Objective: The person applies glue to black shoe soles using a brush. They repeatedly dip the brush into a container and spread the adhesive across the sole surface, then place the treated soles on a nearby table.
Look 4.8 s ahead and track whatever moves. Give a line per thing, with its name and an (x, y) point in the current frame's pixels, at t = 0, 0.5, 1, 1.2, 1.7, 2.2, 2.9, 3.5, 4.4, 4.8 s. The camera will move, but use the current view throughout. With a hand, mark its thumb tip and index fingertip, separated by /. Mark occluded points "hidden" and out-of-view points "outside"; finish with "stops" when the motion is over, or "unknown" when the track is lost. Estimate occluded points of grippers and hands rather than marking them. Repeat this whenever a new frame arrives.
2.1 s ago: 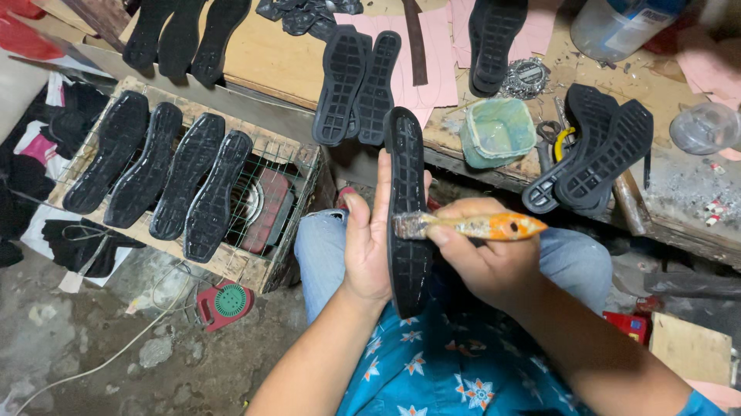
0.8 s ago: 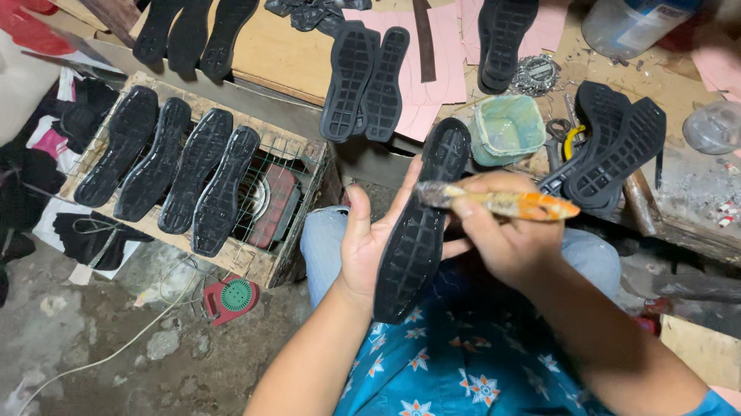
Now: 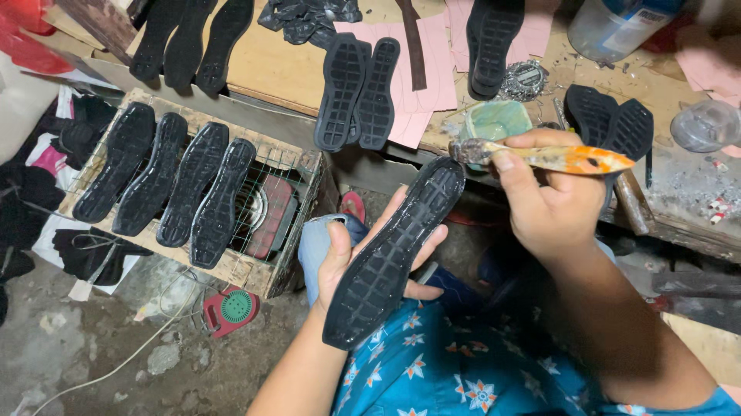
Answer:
orange-handled glue brush: (541, 156) (538, 178) (556, 176) (520, 193) (463, 215) (430, 292) (426, 274) (437, 298) (479, 235) (490, 207)
black rubber shoe sole: (391, 252) (387, 253) (383, 254) (386, 251) (394, 227) (388, 184) (398, 174) (384, 163) (380, 179) (384, 187)
left hand: (325, 218)/(409, 189) (310, 233)/(402, 196) (304, 225)/(401, 193) (309, 223)/(404, 195) (324, 204)/(405, 182) (312, 170)/(396, 138) (315, 161)/(401, 125) (300, 149)/(379, 105) (286, 177)/(374, 123) (287, 184)/(377, 136)
right hand: (504, 157)/(512, 151) (505, 178)/(515, 164) (521, 180)/(529, 167) (496, 196)/(502, 179) (439, 228)/(437, 216) (411, 293)/(412, 273) (408, 277)/(406, 254) (421, 309)/(408, 288) (451, 239)/(454, 219) (463, 214)/(466, 193)

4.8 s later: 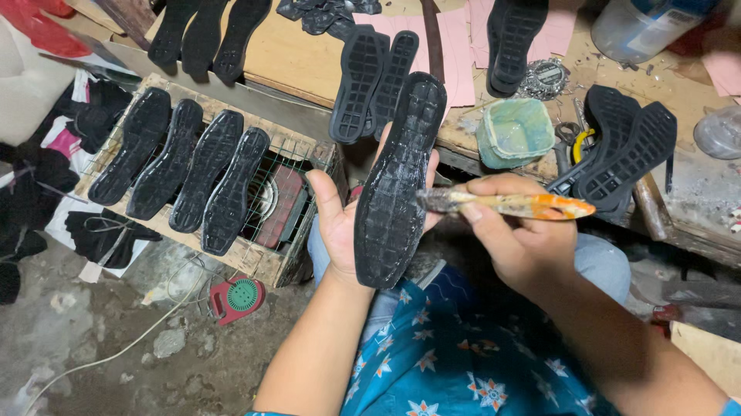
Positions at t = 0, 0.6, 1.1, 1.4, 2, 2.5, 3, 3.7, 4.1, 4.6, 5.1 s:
orange-handled glue brush: (506, 205) (539, 250) (477, 240) (491, 279) (525, 199) (541, 160) (551, 144) (490, 218) (524, 200) (513, 226) (506, 226)
black rubber shoe sole: (399, 180) (377, 186) (386, 216) (388, 224) (400, 243) (400, 251) (398, 245) (298, 166) (275, 71) (283, 45) (282, 45)
left hand: (302, 173)/(395, 129) (272, 186)/(368, 129) (296, 189)/(407, 162) (299, 194)/(404, 169) (323, 214)/(415, 174) (324, 218)/(417, 183) (325, 207)/(413, 175) (272, 124)/(301, 134) (268, 10)/(285, 18) outside (294, 98)/(238, 84)
right hand: (478, 211)/(482, 190) (504, 245)/(516, 229) (454, 246)/(451, 224) (454, 271)/(458, 251) (485, 201)/(498, 182) (501, 170)/(512, 148) (509, 150)/(516, 137) (478, 233)/(463, 222) (500, 218)/(490, 207) (494, 235)/(483, 221) (495, 233)/(484, 226)

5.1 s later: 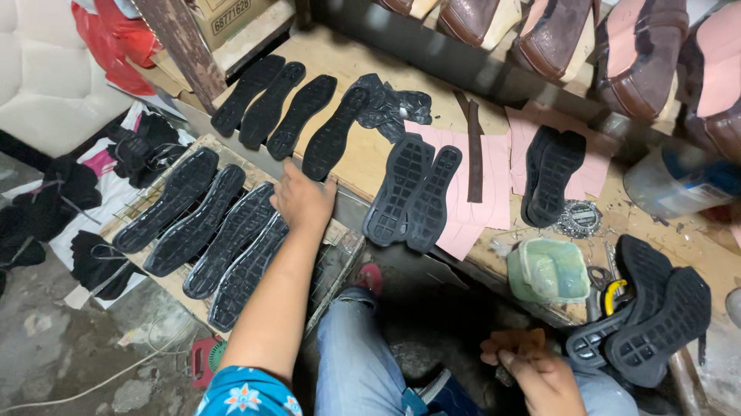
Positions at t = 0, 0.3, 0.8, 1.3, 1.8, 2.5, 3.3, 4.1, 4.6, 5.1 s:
orange-handled glue brush: (521, 354) (528, 358) (503, 347) (493, 338) (504, 357) (489, 358) (474, 358) (477, 362) (575, 255) (583, 253)
black rubber shoe sole: (660, 324) (660, 324) (660, 324) (660, 324) (660, 324) (665, 322) (367, 357) (346, 313) (379, 385) (387, 395)
left hand: (333, 180)/(285, 159) (327, 175)/(292, 158) (352, 214)/(315, 186) (354, 301)/(320, 275) (456, 336)/(449, 308) (617, 359)/(617, 318) (359, 246)/(394, 246) (319, 211)/(356, 199) (358, 287)/(380, 288) (385, 346)/(412, 316)
right hand: (509, 359)/(498, 347) (519, 361)/(509, 339) (508, 342)/(501, 321) (480, 334)/(473, 314) (495, 352)/(491, 326) (489, 374)/(497, 343) (456, 356)/(458, 334) (458, 361)/(459, 338) (556, 249)/(569, 241) (565, 245)/(574, 238)

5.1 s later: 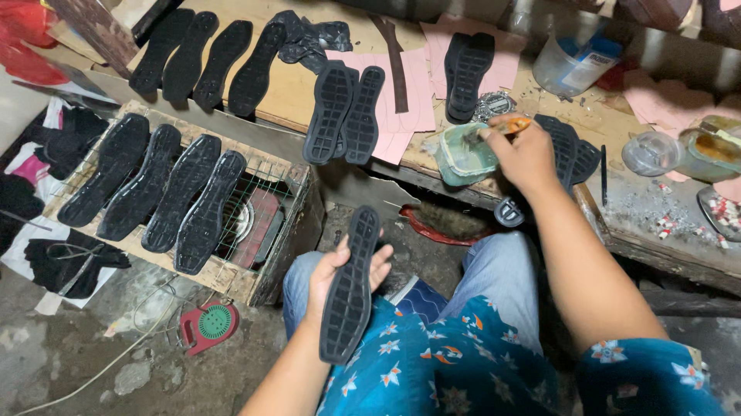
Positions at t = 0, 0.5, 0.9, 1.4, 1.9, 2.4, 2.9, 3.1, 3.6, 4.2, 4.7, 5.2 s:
orange-handled glue brush: (498, 131) (551, 146) (494, 187) (463, 220) (477, 198) (482, 213) (466, 222) (456, 262) (477, 216) (418, 288) (493, 148) (473, 138)
black rubber shoe sole: (351, 284) (359, 256) (382, 264) (384, 266) (383, 268) (374, 263) (374, 262) (370, 259) (374, 272) (375, 264) (356, 270) (346, 260)
left hand: (345, 250)/(365, 223) (340, 245)/(368, 184) (378, 255)/(392, 190) (379, 261)/(394, 190) (375, 263)/(391, 192) (359, 254)/(385, 191) (358, 254)/(385, 191) (357, 241)/(388, 190) (358, 258)/(402, 206) (322, 217)/(391, 197) (314, 221)/(371, 207) (294, 225)/(358, 204)
right hand: (481, 127)/(489, 121) (544, 135)/(534, 140) (485, 187)/(478, 176) (443, 224)/(445, 208) (454, 195)/(463, 182) (459, 210)/(469, 195) (443, 222)/(448, 208) (430, 261)/(434, 248) (453, 218)/(458, 200) (401, 286)/(399, 268) (470, 153)/(478, 138) (455, 147)/(463, 137)

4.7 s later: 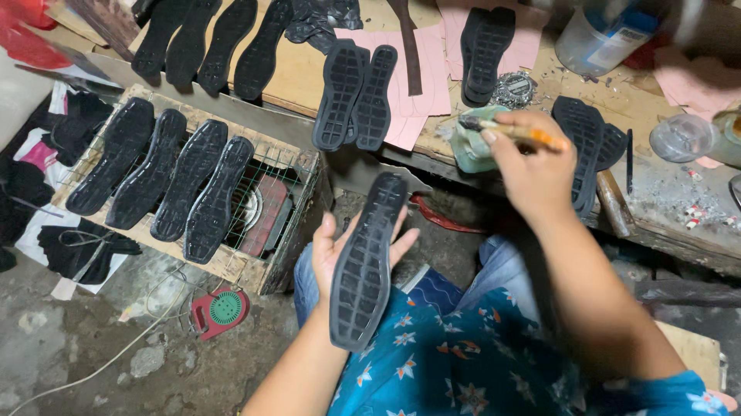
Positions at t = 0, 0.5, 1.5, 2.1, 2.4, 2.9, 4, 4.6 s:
orange-handled glue brush: (514, 133) (490, 122) (486, 246) (472, 261) (472, 263) (475, 275) (455, 303) (454, 302)
black rubber shoe sole: (368, 261) (359, 251) (383, 230) (385, 227) (385, 220) (386, 213) (386, 174) (389, 172)
left hand: (324, 211)/(383, 195) (304, 215)/(370, 192) (332, 244)/(395, 175) (340, 229)/(397, 166) (335, 225)/(394, 161) (339, 209)/(393, 160) (342, 188)/(385, 122) (347, 183)/(387, 119)
right hand: (489, 138)/(499, 123) (471, 132)/(479, 121) (458, 245)/(460, 227) (451, 263)/(450, 245) (449, 270)/(448, 251) (450, 280)/(446, 262) (436, 305)/(431, 282) (431, 310)/(429, 281)

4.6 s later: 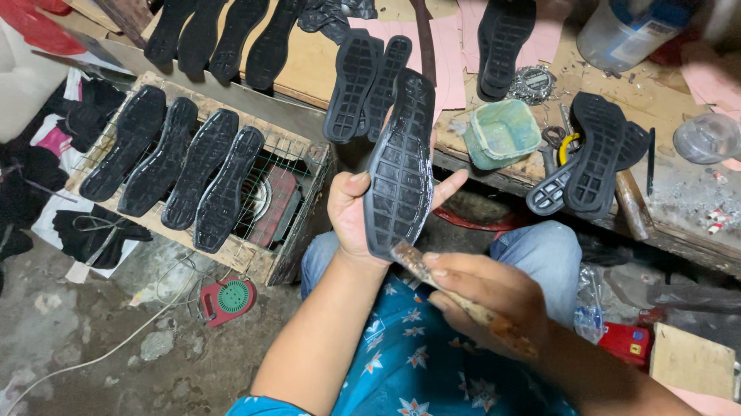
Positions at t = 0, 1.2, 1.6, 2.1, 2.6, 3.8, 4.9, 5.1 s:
orange-handled glue brush: (463, 300) (559, 112) (506, 195) (471, 246) (463, 266) (470, 282) (464, 235) (557, 175)
black rubber shoe sole: (401, 166) (386, 187) (407, 183) (405, 183) (405, 185) (425, 189) (414, 213) (402, 212)
left hand: (358, 177)/(400, 111) (346, 175)/(387, 131) (376, 172)/(407, 122) (376, 173)/(393, 122) (378, 168)/(403, 126) (372, 167)/(433, 134) (338, 186)/(424, 159) (316, 195)/(409, 159)
right hand: (438, 308)/(438, 279) (537, 114)/(548, 108) (497, 193)/(497, 184) (449, 251)/(451, 239) (439, 276)/(440, 257) (444, 292)/(447, 267) (439, 241)/(445, 221) (521, 172)/(541, 157)

